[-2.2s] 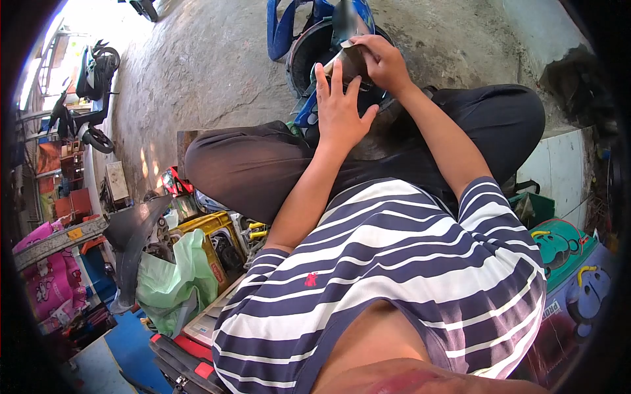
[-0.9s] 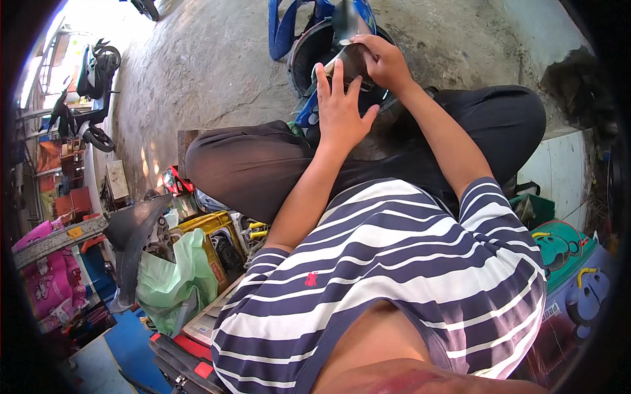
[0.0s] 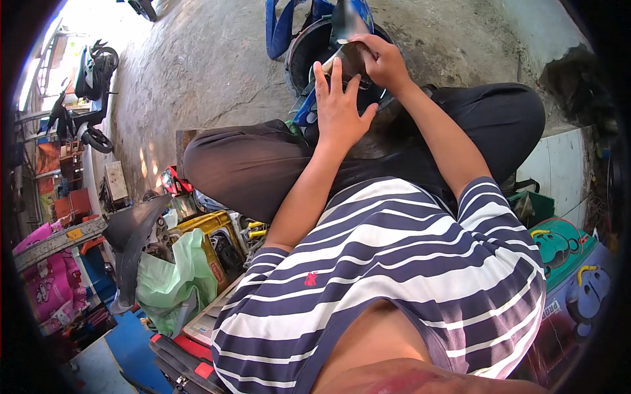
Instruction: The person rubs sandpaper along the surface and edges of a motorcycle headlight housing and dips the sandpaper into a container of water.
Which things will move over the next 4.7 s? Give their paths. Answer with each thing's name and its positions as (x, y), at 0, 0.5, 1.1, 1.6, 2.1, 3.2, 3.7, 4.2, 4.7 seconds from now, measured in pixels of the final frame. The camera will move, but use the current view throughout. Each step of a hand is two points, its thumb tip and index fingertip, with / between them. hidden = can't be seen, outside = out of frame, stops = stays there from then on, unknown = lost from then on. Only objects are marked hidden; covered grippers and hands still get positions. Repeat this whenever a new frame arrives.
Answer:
small piece of sandpaper: (345, 42) (358, 42) (347, 40) (358, 40) (360, 39) (351, 41) (354, 41) (345, 43) (344, 43)

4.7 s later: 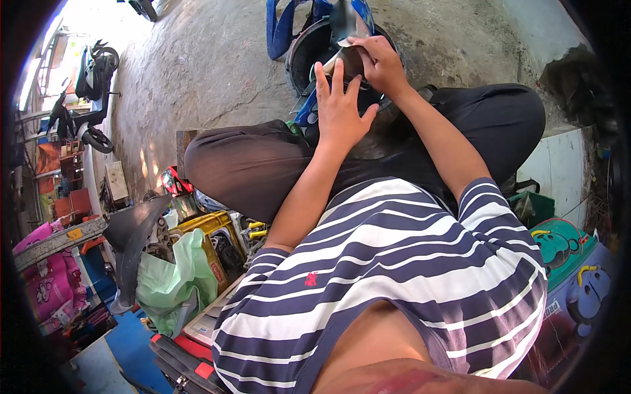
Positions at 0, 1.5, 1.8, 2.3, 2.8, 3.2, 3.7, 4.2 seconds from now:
small piece of sandpaper: (345, 43) (352, 41) (354, 42) (356, 43) (358, 42) (350, 41) stops

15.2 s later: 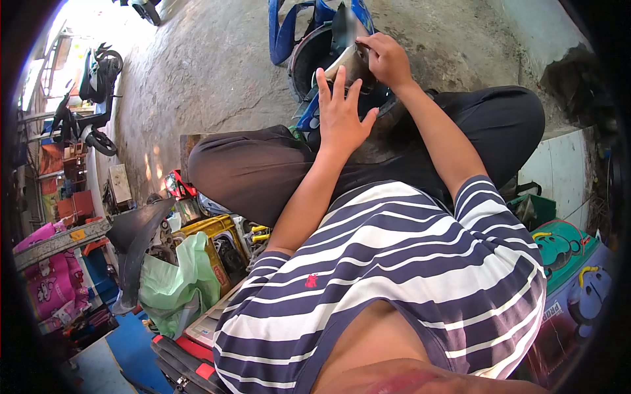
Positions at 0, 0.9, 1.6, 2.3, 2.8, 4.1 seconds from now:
right hand: (370, 47)/(358, 37) (362, 54)/(347, 45) (368, 48)/(355, 38) (365, 55)/(351, 46) (366, 56)/(354, 47) (373, 50)/(364, 45)

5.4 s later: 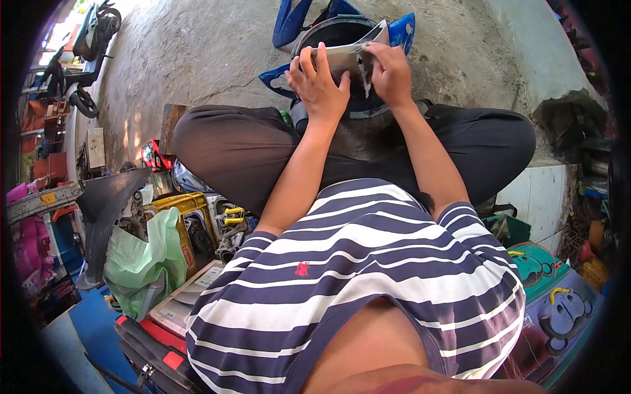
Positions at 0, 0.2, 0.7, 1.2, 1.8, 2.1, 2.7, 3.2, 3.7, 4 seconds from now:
left hand: (345, 74)/(324, 46) (337, 72)/(313, 45) (331, 77)/(301, 50) (342, 74)/(302, 49) (333, 76)/(302, 48) stops

